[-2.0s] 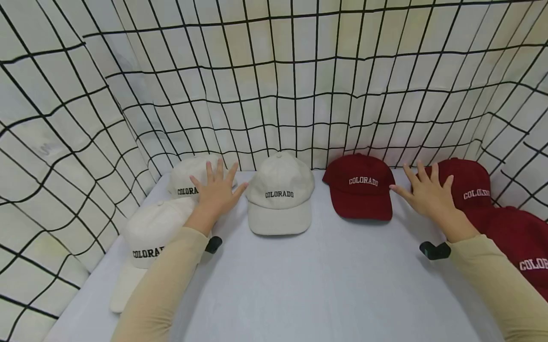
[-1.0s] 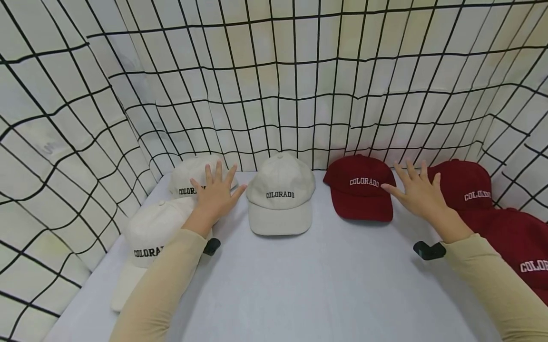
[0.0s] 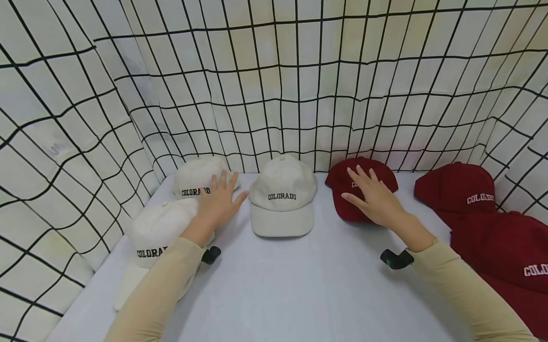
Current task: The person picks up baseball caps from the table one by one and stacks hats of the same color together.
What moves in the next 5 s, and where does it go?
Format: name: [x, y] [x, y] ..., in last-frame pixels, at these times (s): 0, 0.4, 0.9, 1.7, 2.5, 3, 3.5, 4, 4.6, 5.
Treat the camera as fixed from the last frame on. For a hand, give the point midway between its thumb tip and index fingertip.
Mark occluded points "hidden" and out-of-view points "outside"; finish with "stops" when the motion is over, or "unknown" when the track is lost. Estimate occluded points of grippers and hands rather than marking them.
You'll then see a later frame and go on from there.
left hand: [232, 181] [235, 185] [238, 189] [237, 197] [241, 205] [243, 207] [243, 206] [240, 202] [237, 197] [235, 200]
right hand: [335, 182] [320, 188] [308, 196] [302, 205] [301, 208] [298, 207] [299, 203] [300, 199] stops

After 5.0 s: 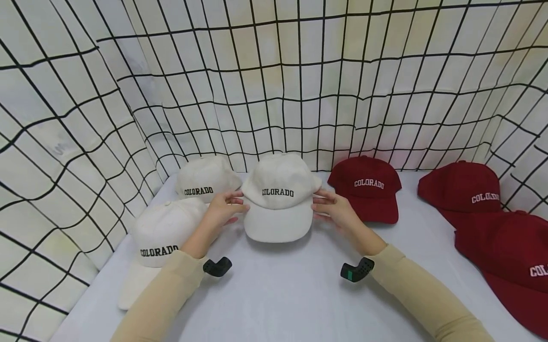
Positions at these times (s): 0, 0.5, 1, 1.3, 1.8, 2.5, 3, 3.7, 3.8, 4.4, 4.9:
white Colorado baseball cap: [279, 195] [279, 203] [277, 217] [272, 225] [272, 236] [270, 249] stops
left hand: [237, 199] [236, 205] [232, 215] [228, 221] [225, 233] [222, 246] [221, 251] [222, 252] [223, 252] [219, 249] [205, 227]
right hand: [303, 197] [304, 206] [303, 219] [300, 227] [299, 238] [298, 256] [298, 262] [300, 262] [300, 262] [304, 258] [299, 257]

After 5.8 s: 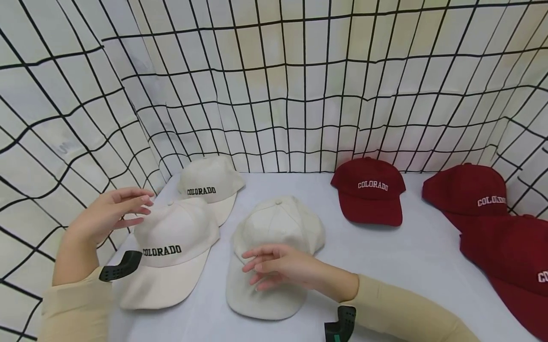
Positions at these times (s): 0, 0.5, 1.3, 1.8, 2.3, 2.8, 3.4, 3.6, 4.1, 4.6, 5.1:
white Colorado baseball cap: [169, 251] [169, 251] [169, 251] [169, 251] [167, 254] [166, 254] [168, 248] [168, 244] [177, 232] [193, 217] [213, 206]
left hand: [144, 199] [128, 215] [125, 235] [127, 248] [129, 249] [126, 241] [124, 232] [124, 228] [133, 216] [144, 204] [161, 194]
right hand: [239, 262] [207, 260] [197, 256] [199, 251] [197, 250] [196, 245] [198, 235] [199, 231] [202, 221] [213, 211] [236, 200]

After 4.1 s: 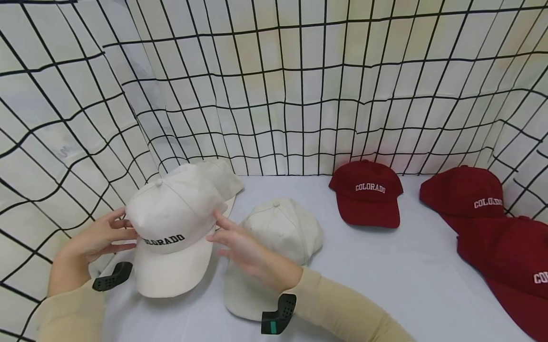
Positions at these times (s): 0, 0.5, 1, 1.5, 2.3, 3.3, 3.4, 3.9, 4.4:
white Colorado baseball cap: [172, 230] [183, 216] [202, 207] [222, 202] [248, 195] [264, 201] [266, 202] [270, 204] [276, 211]
left hand: [133, 219] [144, 207] [161, 197] [181, 192] [202, 188] [220, 200] [222, 200] [228, 204] [232, 208]
right hand: [201, 223] [212, 213] [234, 202] [253, 198] [277, 193] [292, 204] [294, 206] [298, 213] [302, 219]

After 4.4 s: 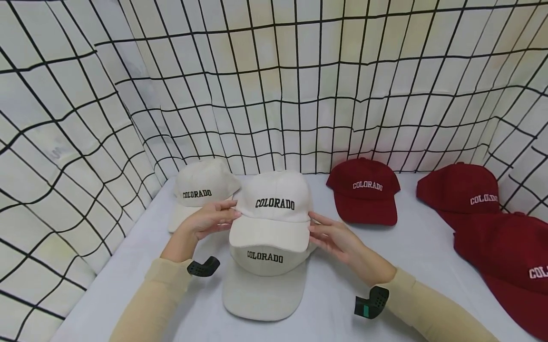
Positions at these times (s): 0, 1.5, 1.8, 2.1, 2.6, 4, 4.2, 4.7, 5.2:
white Colorado baseball cap: [273, 211] [272, 238] [270, 242] stops
left hand: [229, 208] [231, 221] [230, 223] [229, 226] [228, 229] [225, 233] [223, 231] [208, 214] [184, 202]
right hand: [299, 218] [296, 241] [294, 247] [292, 250] [290, 250] [293, 253] [294, 252] [273, 253] [226, 257]

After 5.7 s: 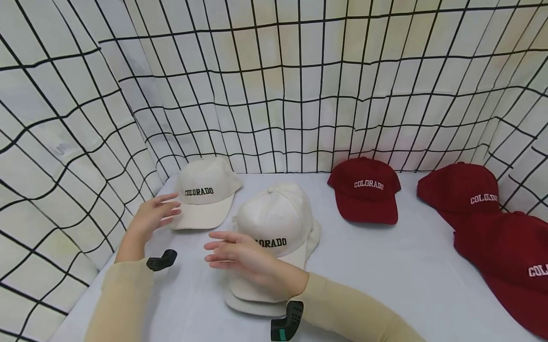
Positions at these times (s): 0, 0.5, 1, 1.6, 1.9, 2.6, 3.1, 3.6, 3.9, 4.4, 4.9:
white Colorado baseball cap: [203, 192] [203, 192] [203, 192] [203, 192] [204, 192] [202, 190] [200, 191] [198, 190] [195, 183] [190, 172] [190, 167]
left hand: [169, 198] [158, 205] [160, 206] [166, 209] [170, 209] [171, 209] [168, 209] [166, 207] [164, 195] [159, 184] [155, 178]
right hand: [202, 242] [191, 239] [197, 231] [205, 219] [210, 215] [211, 213] [201, 219] [201, 214] [206, 211] [205, 202] [203, 200]

